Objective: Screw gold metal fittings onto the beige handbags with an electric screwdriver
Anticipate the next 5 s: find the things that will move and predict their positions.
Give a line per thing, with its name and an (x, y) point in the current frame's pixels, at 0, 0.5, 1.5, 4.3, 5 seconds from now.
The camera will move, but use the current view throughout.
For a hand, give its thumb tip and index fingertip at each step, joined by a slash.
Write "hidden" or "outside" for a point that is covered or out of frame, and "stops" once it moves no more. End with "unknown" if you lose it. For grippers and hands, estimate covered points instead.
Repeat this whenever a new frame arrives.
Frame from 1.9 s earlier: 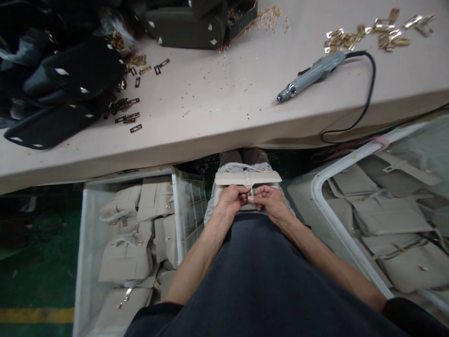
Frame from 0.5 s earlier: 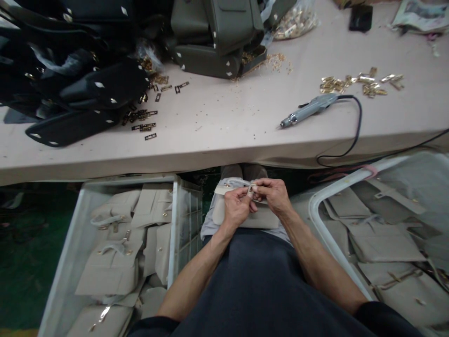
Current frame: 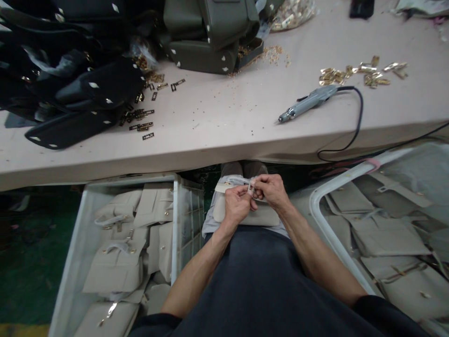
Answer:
beige handbag: (250, 210) (249, 207) (249, 206) (235, 211) (239, 213)
gold metal fitting: (251, 187) (248, 183) (246, 184) (232, 187) (237, 189)
left hand: (257, 188)/(257, 192) (252, 189)/(251, 186) (250, 186)/(248, 186) (234, 187)/(234, 188) (238, 190)/(242, 190)

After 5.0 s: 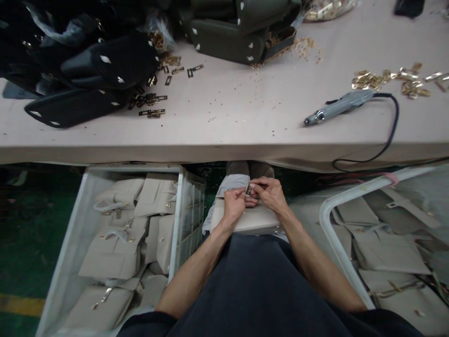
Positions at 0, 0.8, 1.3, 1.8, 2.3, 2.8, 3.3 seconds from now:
left hand: (249, 192)/(252, 192) (252, 194)/(254, 194) (251, 195)/(253, 198) (254, 198)/(256, 199) (256, 199)/(258, 194) (253, 198)/(254, 199) (252, 192)/(251, 197)
right hand: (251, 185)/(249, 184) (252, 188)/(250, 187) (255, 191)/(247, 189) (256, 195)/(250, 193) (257, 196)/(251, 194) (255, 196)/(248, 192) (251, 192)/(246, 193)

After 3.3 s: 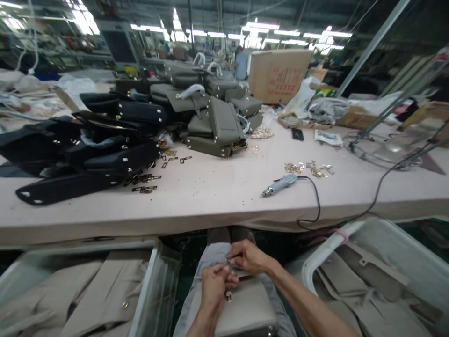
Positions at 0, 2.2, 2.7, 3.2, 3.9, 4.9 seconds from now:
beige handbag: (240, 304) hidden hidden hidden (239, 283) (237, 312)
gold metal fitting: (229, 265) hidden hidden hidden (227, 255) (230, 268)
grey electric screwdriver: (280, 184) (276, 163) (276, 163) (276, 163) (282, 166) (267, 244)
right hand: (233, 263)/(228, 265) (274, 155)/(278, 158) (275, 155)/(279, 158) (275, 155)/(279, 158) (281, 156)/(284, 158) (256, 237)/(259, 234)

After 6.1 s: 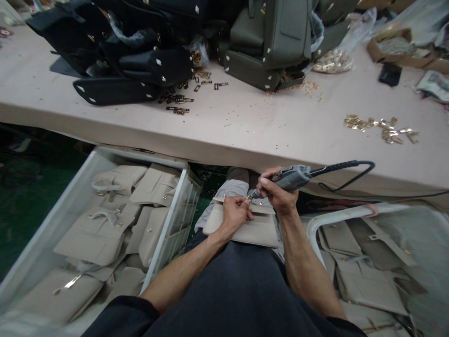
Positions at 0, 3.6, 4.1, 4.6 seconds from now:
beige handbag: (246, 225) hidden hidden (253, 198)
gold metal fitting: (249, 198) hidden hidden (246, 185)
grey electric screwdriver: (282, 182) (343, 101) (343, 101) (352, 101)
right hand: (262, 181)/(266, 179) (351, 88)/(352, 94) (351, 89)/(351, 95) (366, 84)/(363, 89)

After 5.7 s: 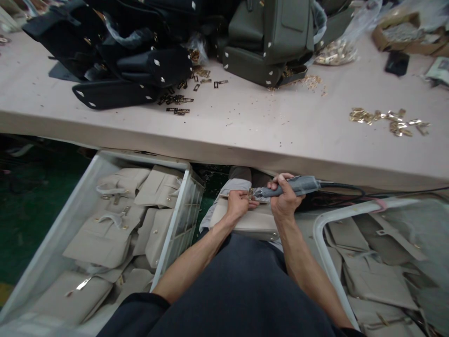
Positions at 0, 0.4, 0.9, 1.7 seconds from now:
grey electric screwdriver: (289, 188) (284, 188) (273, 188) (260, 182)
right hand: (280, 177)/(282, 178) (276, 177)/(278, 179) (257, 181)/(258, 185) (246, 179)/(250, 181)

